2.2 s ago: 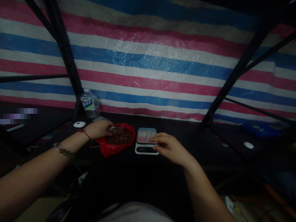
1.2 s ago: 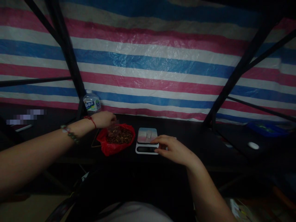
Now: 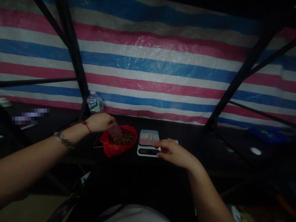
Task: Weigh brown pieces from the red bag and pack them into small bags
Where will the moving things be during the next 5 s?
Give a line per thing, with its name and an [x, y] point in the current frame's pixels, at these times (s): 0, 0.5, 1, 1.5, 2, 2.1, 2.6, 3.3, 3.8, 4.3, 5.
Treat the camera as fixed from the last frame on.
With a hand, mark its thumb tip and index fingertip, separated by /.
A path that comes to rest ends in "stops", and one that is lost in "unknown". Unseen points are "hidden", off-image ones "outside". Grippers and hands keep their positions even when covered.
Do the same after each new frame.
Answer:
single clear zip bag: [115, 131] [110, 129] [128, 128] [173, 135] [175, 149] [173, 150] hidden hidden hidden hidden hidden
stack of clear zip bags: [174, 142] [174, 142] [174, 142] [174, 142] [174, 142] [174, 142] [195, 147] [203, 145] [210, 147] [208, 145] [203, 146]
left hand: [114, 123]/[112, 126] [111, 122]/[107, 124] [122, 123]/[120, 124] [163, 145]/[161, 149] [173, 144]/[175, 138] [174, 144]/[174, 140] [176, 145]/[175, 142] [175, 152]/[176, 142] [174, 151]/[175, 139] [174, 152]/[178, 142] [174, 152]/[179, 147]
right hand: [158, 155]/[153, 147] [157, 156]/[152, 148] [144, 148]/[144, 135] [182, 129]/[180, 131] [175, 144]/[175, 145] [175, 145]/[174, 144] [175, 152]/[176, 138] [184, 154]/[184, 147] [183, 156]/[182, 148] [184, 156]/[181, 150] [185, 157]/[183, 153]

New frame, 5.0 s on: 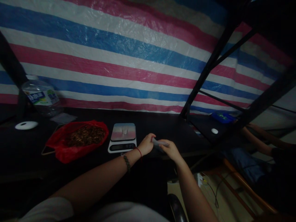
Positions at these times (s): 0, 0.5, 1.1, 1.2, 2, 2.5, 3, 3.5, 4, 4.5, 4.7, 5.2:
stack of clear zip bags: [158, 144] [158, 142] [115, 150] [104, 153] [85, 173] [93, 176] [91, 183] [88, 183] [88, 180] [86, 168] [82, 174] [67, 188]
left hand: [151, 144]/[156, 138] [153, 142]/[153, 140] [126, 140]/[130, 139] [121, 140]/[126, 140] [113, 154]/[118, 154] [112, 156]/[118, 156] [115, 160]/[115, 163] [113, 160]/[111, 164] [114, 156]/[108, 162] [106, 148]/[102, 159] [104, 152]/[102, 164] [104, 158]/[94, 174]
right hand: [160, 146]/[158, 143] [159, 146]/[158, 143] [129, 140]/[129, 133] [122, 138]/[120, 132] [115, 149]/[118, 155] [114, 151]/[121, 156] [112, 156]/[122, 162] [110, 156]/[117, 162] [113, 154]/[116, 159] [124, 142]/[129, 150] [121, 144]/[129, 152] [113, 150]/[124, 158]

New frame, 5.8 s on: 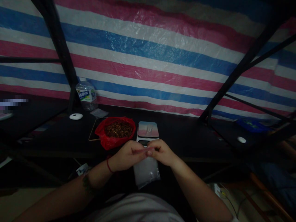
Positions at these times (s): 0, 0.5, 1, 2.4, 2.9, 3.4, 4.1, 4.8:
stack of clear zip bags: [147, 170] [148, 169] [148, 171] [161, 142] [177, 139] [175, 136] stops
red plastic bag of brown pieces: [116, 132] [116, 132] [116, 132] [116, 132] [118, 132] [122, 129] [120, 128] [120, 127]
left hand: [151, 154]/[137, 160] [148, 152]/[135, 159] [149, 154]/[138, 160] [142, 139]/[141, 146] [106, 147]/[108, 138] [121, 134]/[122, 129] [123, 139]/[123, 140] [110, 139]/[118, 138]
right hand: [146, 152]/[153, 157] [147, 151]/[155, 158] [147, 151]/[156, 159] [166, 128]/[168, 137] [180, 133]/[182, 137] [155, 131]/[156, 123] [134, 123]/[135, 113] [135, 114]/[133, 115]

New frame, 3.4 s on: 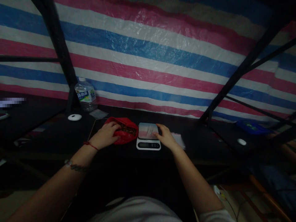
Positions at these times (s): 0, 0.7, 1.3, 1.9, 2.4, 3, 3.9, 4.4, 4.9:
small clear measuring cup: [149, 130] hidden hidden hidden hidden hidden hidden hidden [140, 128]
left hand: [121, 135]/[122, 131] [123, 141]/[123, 142] [110, 141]/[117, 141] [111, 145]/[107, 149] [103, 143]/[102, 142] [110, 141]/[115, 137] [118, 145]/[117, 137] [128, 133]/[132, 133] [129, 134]/[130, 132]
right hand: [155, 133]/[156, 125] [134, 124]/[135, 114] [135, 115]/[133, 116] [127, 126]/[126, 118] [132, 120]/[128, 119] [135, 127]/[126, 124] [133, 120]/[129, 116] [143, 125]/[146, 116] [136, 132]/[137, 121]

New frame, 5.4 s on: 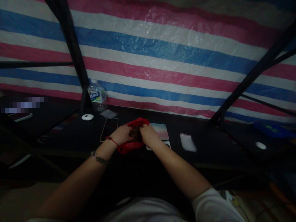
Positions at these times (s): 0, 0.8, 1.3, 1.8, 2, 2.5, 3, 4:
small clear measuring cup: [139, 132] [136, 129] [136, 128] [136, 130] [138, 131] [137, 134] [138, 134] [159, 132]
left hand: [133, 138]/[134, 134] [133, 130]/[137, 125] [134, 128]/[139, 120] [134, 126]/[137, 126] [137, 132]/[139, 127] [137, 134]/[139, 129] [138, 134]/[139, 130] [154, 131]/[156, 122]
right hand: [143, 132]/[141, 133] [133, 134]/[134, 128] [133, 132]/[134, 126] [136, 132]/[136, 128] [136, 133]/[135, 128] [140, 132]/[135, 130] [140, 130]/[136, 128] [152, 133]/[154, 124]

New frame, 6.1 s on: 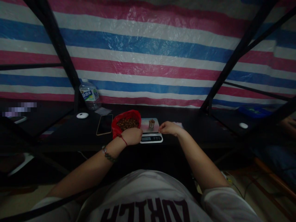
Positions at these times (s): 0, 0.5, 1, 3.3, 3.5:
left hand: [142, 135]/[140, 138] [130, 123]/[132, 125] [128, 127]/[130, 131] unknown
right hand: [160, 133]/[159, 133] [157, 120]/[157, 119] [145, 114]/[143, 114] [138, 119]/[135, 117] [134, 120]/[130, 119]

